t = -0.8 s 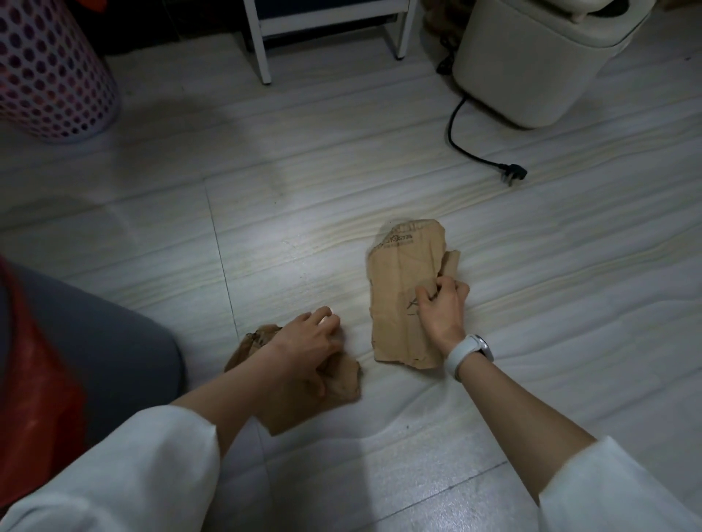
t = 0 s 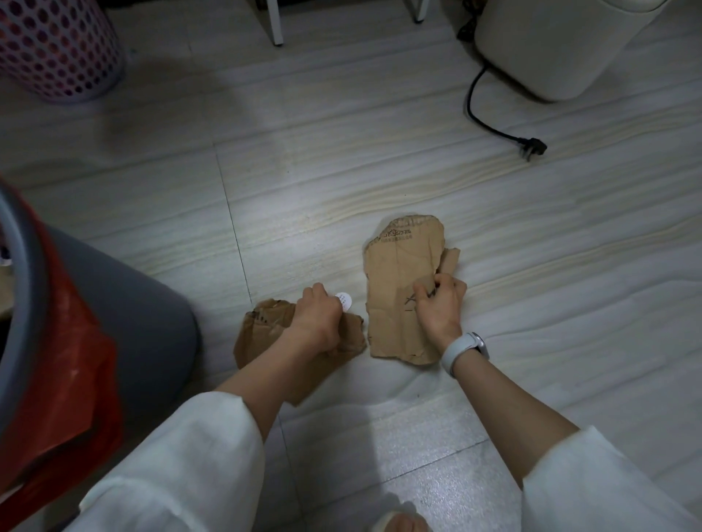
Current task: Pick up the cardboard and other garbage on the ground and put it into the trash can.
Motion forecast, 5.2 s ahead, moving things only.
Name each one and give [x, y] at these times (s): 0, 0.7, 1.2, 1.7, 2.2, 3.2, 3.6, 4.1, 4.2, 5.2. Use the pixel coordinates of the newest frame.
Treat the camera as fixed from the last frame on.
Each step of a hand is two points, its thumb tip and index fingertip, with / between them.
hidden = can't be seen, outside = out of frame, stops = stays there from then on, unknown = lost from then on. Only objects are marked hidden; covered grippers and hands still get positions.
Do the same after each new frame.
long printed cardboard piece: [403, 290] [409, 297] [443, 308] [431, 339] [432, 339] hidden outside outside outside outside
smaller torn cardboard piece: [296, 351] [294, 359] [293, 377] [307, 391] [313, 400] outside outside hidden hidden outside
small round white lid: [343, 301] [361, 323] [356, 326] [358, 337] hidden hidden outside outside outside outside
left hand: [331, 337]/[330, 308] [334, 333]/[333, 308] [349, 370]/[352, 336] [354, 373]/[348, 345] [349, 375]/[347, 337] unknown
right hand: [421, 286]/[431, 280] [426, 291]/[437, 286] [459, 307]/[470, 299] [449, 341]/[463, 324] [450, 336]/[471, 307] outside outside outside outside outside

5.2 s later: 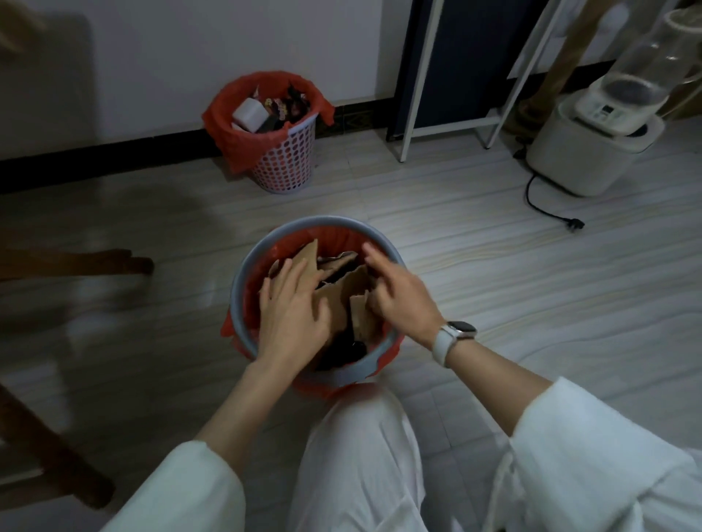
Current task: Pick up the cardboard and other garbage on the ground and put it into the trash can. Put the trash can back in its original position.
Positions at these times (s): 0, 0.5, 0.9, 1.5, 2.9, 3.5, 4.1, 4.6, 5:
long printed cardboard piece: [342, 298] [339, 312] stops
gray trash can with red liner: [318, 304] [318, 304] [318, 304] [318, 304] outside outside outside outside outside
left hand: [321, 297]/[322, 261] [416, 304]/[405, 263] [422, 309]/[407, 264] [305, 281]/[297, 257] outside outside outside outside outside
right hand: [382, 281]/[366, 241] [462, 371]/[458, 352] [453, 378]/[451, 374] [390, 284]/[384, 265] unknown

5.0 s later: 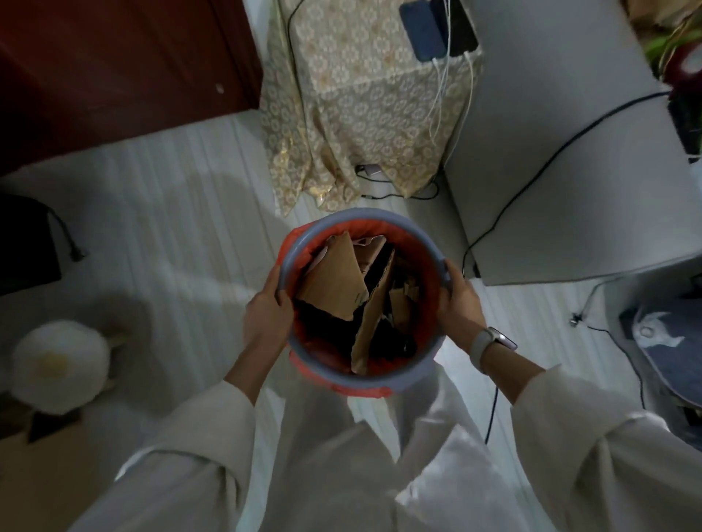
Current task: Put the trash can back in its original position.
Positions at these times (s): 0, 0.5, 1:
gray trash can with red liner: [364, 301] [401, 217] [421, 206]
left hand: [280, 287]/[275, 261] [350, 223]/[341, 209] [383, 211]/[373, 194]
right hand: [443, 287]/[443, 258] [445, 201]/[449, 190] [458, 200]/[467, 188]

